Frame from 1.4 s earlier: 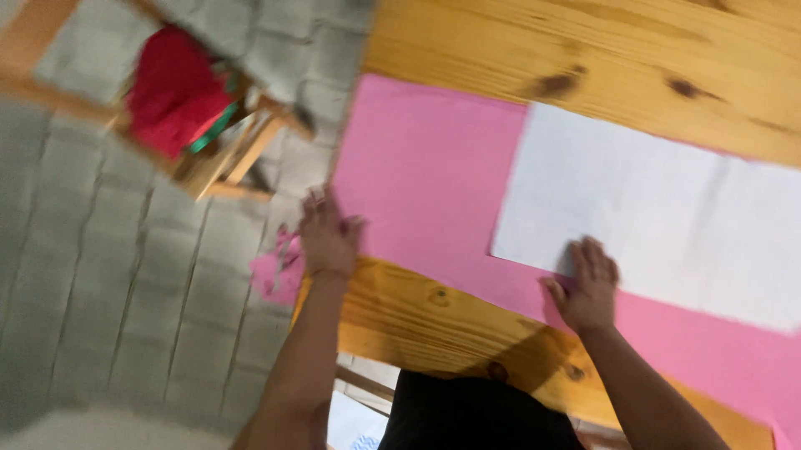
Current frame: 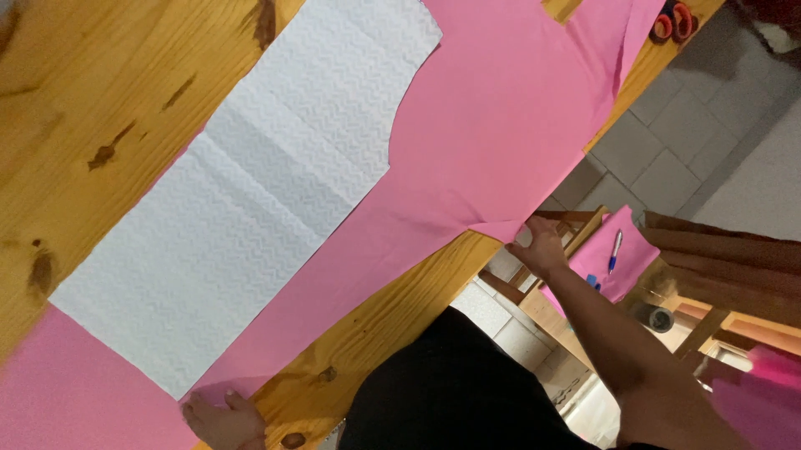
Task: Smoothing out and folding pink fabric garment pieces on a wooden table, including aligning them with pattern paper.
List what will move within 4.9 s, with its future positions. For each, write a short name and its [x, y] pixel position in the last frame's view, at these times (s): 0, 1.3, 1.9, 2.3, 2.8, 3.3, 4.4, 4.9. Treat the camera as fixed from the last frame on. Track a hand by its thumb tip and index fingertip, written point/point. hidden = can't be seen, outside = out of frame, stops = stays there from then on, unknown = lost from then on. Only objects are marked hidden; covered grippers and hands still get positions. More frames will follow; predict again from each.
large pink fabric piece: [482, 144] [445, 166] [438, 168] [450, 174] [437, 182] [474, 178] [541, 205] [523, 174]
left hand: [229, 391]/[187, 391] [374, 338]/[378, 331] [467, 257]/[475, 261] [498, 263]/[503, 259] [458, 248]/[467, 241] [535, 273]/[508, 235] [581, 224]/[585, 248] outside
right hand: [506, 244]/[519, 220] [494, 283]/[492, 267] [518, 287]/[517, 283] [523, 252]/[518, 226] [539, 286]/[534, 276] [550, 296]/[547, 288] [571, 291]/[570, 280] [666, 270]/[674, 261]

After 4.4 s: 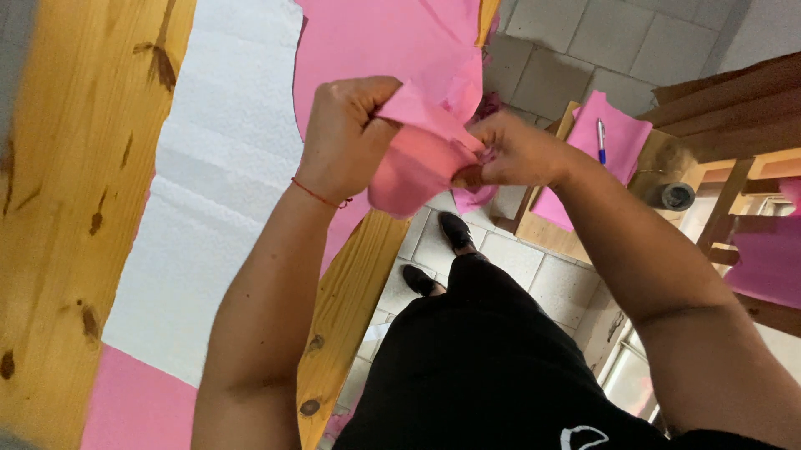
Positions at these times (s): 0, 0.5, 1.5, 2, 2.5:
large pink fabric piece: [400, 119] [380, 98] [436, 131] [426, 131] [391, 167]
left hand: [390, 115]/[387, 134] outside [427, 87]/[361, 114] [402, 124]/[386, 47] [378, 88]/[340, 124]
right hand: [458, 188]/[451, 178] [610, 138]/[620, 126] [626, 78]/[626, 79] unknown

